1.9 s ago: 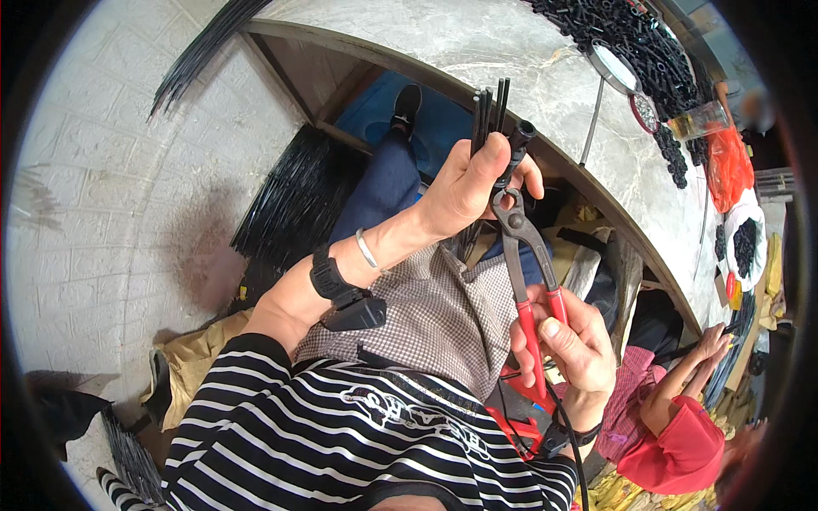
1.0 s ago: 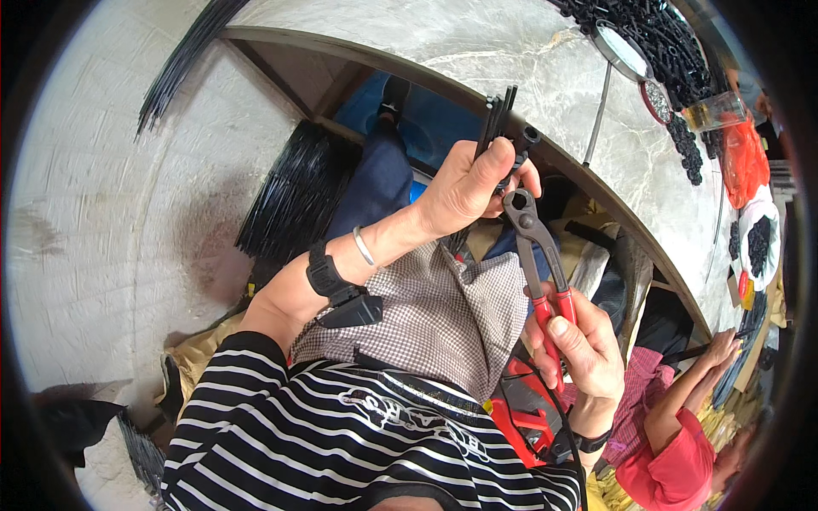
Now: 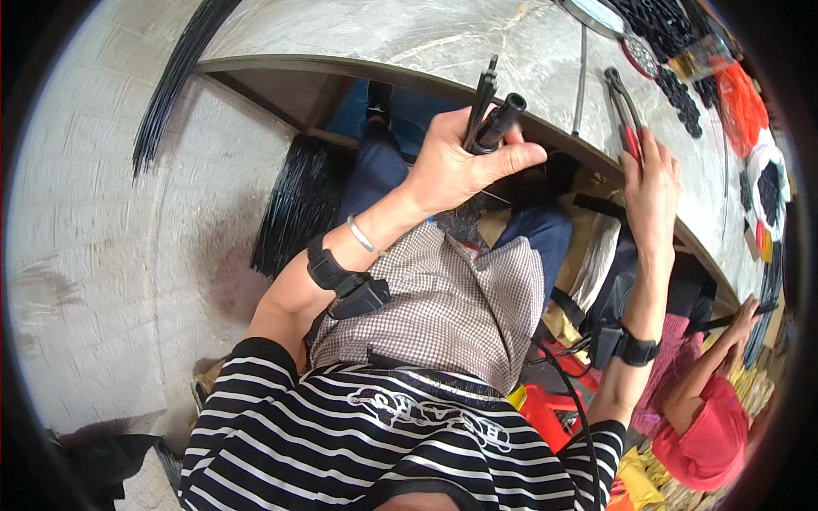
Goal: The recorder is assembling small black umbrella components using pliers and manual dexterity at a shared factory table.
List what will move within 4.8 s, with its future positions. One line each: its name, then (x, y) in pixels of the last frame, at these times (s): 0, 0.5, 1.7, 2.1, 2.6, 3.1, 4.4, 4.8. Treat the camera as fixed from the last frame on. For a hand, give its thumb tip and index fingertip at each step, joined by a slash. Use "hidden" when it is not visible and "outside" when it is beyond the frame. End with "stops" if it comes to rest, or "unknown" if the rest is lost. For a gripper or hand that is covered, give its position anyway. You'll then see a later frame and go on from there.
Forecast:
red-handled pincer pliers: (628, 119) (638, 132) stops
wired bundle of black umbrella ribs: (478, 153) (453, 177) (625, 306) (570, 321) (584, 204) (583, 184) (545, 384) (582, 322)
left hand: (536, 157)/(520, 153) (160, 103)/(183, 130) (566, 278)/(572, 274) (668, 227)/(722, 195) (637, 85)/(664, 66) (632, 95)/(657, 64) (684, 320)/(722, 291) (686, 225)/(733, 203)
right hand: (632, 157)/(647, 129) (530, 306)/(525, 275) (687, 264)/(661, 264) (614, 244)/(587, 231) (601, 109)/(573, 103) (610, 109)/(565, 100) (620, 337)/(595, 312) (636, 263)/(611, 241)

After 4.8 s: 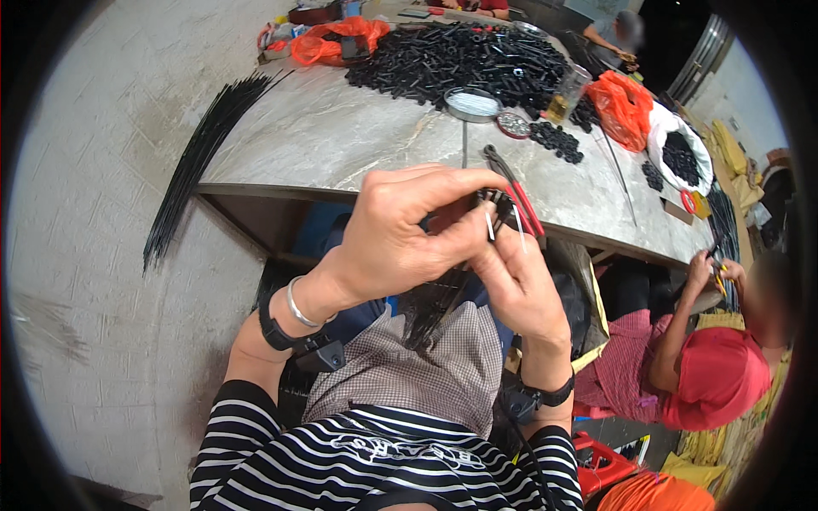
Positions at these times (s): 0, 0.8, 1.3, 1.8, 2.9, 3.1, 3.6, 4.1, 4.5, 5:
wired bundle of black umbrella ribs: (447, 284) (472, 251) (459, 222) (461, 205) (466, 166) (448, 184) (447, 189) (451, 210) (440, 217) (440, 219)
left hand: (475, 208)/(496, 181) (520, 194)/(527, 171) (487, 165)/(500, 147) (457, 175)/(475, 144) (457, 162)/(454, 143) (443, 180)/(449, 151) (426, 174)/(429, 138) (418, 176)/(433, 144) (414, 187)/(417, 150) (408, 180)/(411, 144)
right hand: (467, 244)/(456, 243) (505, 225)/(490, 228) (478, 193)/(467, 191) (449, 207)/(440, 175) (556, 163)/(558, 158) (549, 175)/(551, 176) (558, 174)/(557, 178) (561, 189)/(556, 175) (559, 192)/(553, 187) (555, 190)/(551, 177)

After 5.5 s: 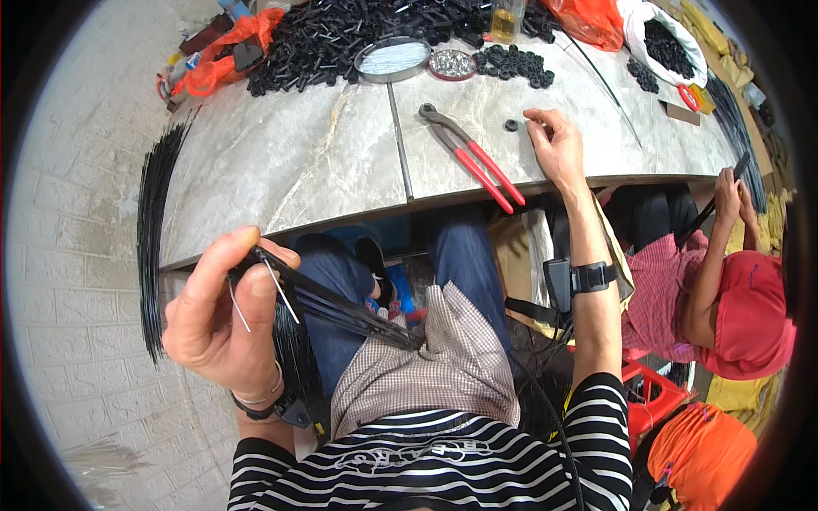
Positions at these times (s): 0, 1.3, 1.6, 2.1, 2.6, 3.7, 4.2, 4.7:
wired bundle of black umbrella ribs: (332, 304) (337, 328) (303, 295) (270, 335) (255, 353) (280, 360) (284, 368) (289, 357)
small black notched plastic cap: (511, 125) hidden hidden hidden hidden (485, 230) (482, 256) (540, 146)
left hand: (272, 266)/(246, 222) (263, 264)/(240, 230) (214, 236)/(204, 197) (152, 318)/(134, 274) (155, 357)/(133, 309) (209, 334)/(184, 299) (212, 348)/(188, 313) (206, 334)/(186, 303)
right hand: (532, 127)/(524, 117) (550, 163)/(539, 142) (447, 268)/(441, 265) (413, 321)/(408, 318) (409, 325)/(411, 324) (489, 250)/(484, 211) (485, 269)/(484, 233) (542, 153)/(554, 141)

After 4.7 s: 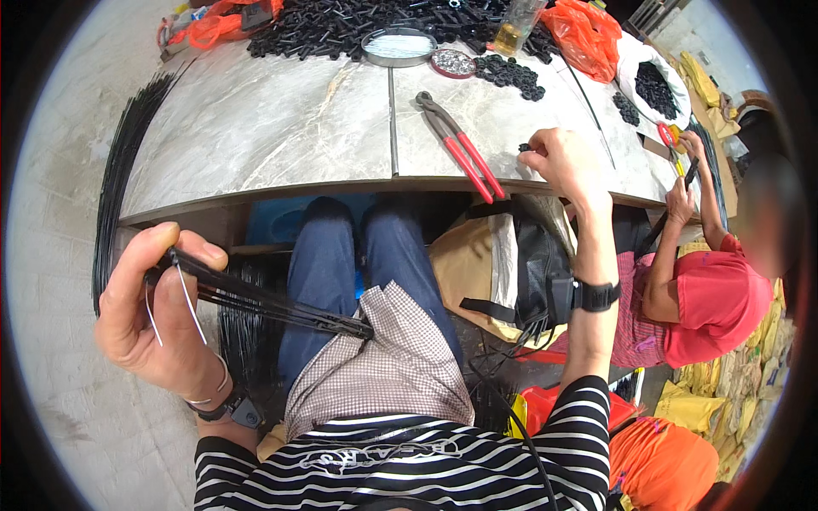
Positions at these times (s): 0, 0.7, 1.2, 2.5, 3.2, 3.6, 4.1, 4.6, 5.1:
wired bundle of black umbrella ribs: (268, 304) (270, 292) (282, 296) (293, 345) (273, 377) (274, 346) (297, 289) (322, 239) (282, 228)
small black notched plastic cap: (525, 149) (517, 153) (517, 153) (210, 321) (176, 334) (197, 263) (245, 162) (290, 97) (251, 111)
left hand: (175, 266)/(163, 220) (184, 259)/(165, 207) (171, 263)/(162, 209) (313, 223)/(280, 146) (264, 281)/(247, 209) (245, 245)/(240, 178) (258, 178)/(261, 130) (284, 115)/(293, 90) (284, 143)/(282, 96)
right hand: (525, 157)/(537, 149) (538, 164)/(535, 147) (532, 168)/(525, 160) (345, 250)/(310, 187) (261, 292)/(219, 250) (295, 247)/(232, 189) (295, 169)/(264, 129) (313, 111)/(303, 78) (306, 130)/(278, 92)

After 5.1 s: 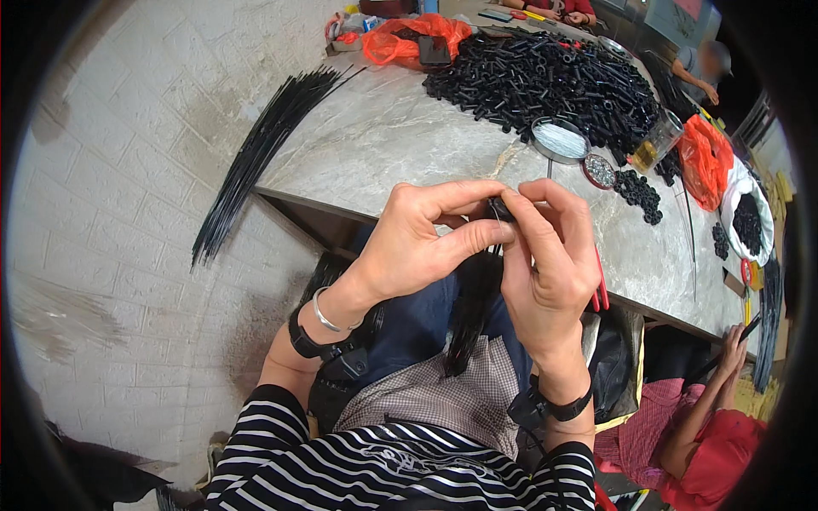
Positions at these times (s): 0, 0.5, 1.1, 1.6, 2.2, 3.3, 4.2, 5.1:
wired bundle of black umbrella ribs: (476, 294) (446, 297) (506, 317) (532, 330) (521, 348) (412, 274) (496, 309) (507, 358)
small black notched plastic cap: (502, 210) (475, 220) (513, 241) (538, 251) (556, 257) (438, 182) (522, 210) (577, 278)
left hand: (499, 231)/(504, 189) (467, 239)/(482, 204) (516, 263)/(523, 228) (548, 277)/(545, 237) (547, 273)/(564, 229) (433, 193)/(447, 161) (529, 226)/(544, 194) (574, 303)/(589, 271)
right hand: (514, 226)/(514, 195) (483, 236)/(500, 215) (517, 277)/(532, 256) (539, 293)/(553, 278) (546, 290)/(561, 282) (460, 282)/(496, 261) (549, 299)/(557, 277) (551, 311)/(558, 286)

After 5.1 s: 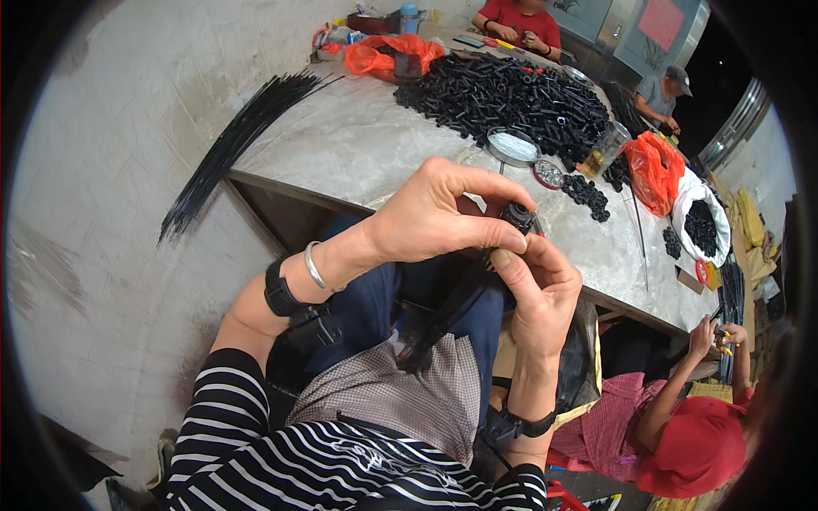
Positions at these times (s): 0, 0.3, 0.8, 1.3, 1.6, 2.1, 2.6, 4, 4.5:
red-handled pincer pliers: (533, 231) (533, 231) (533, 231) (533, 231) (533, 231) (533, 231) (533, 231) (533, 231) (529, 248)
wired bundle of black umbrella ribs: (460, 300) (461, 298) (454, 290) (443, 289) (433, 295) (412, 322) (443, 344) (426, 265) (404, 254)
small black notched plastic cap: (518, 216) (529, 216) (519, 205) (501, 195) (483, 198) (455, 229) (540, 256) (455, 212) (425, 195)
left hand: (517, 238)/(528, 212) (523, 239)/(536, 207) (518, 231)/(529, 203) (497, 218)/(511, 188) (490, 220)/(499, 193) (459, 256)/(489, 227) (537, 288)/(570, 267) (461, 226)/(474, 217) (412, 171)/(451, 206)
right hand: (499, 257)/(504, 237) (512, 256)/(514, 242) (501, 242)/(503, 230) (481, 233)/(492, 238) (465, 239)/(481, 244) (430, 269)/(462, 251) (559, 309)/(562, 259) (540, 243)/(555, 232) (532, 260)/(522, 255)

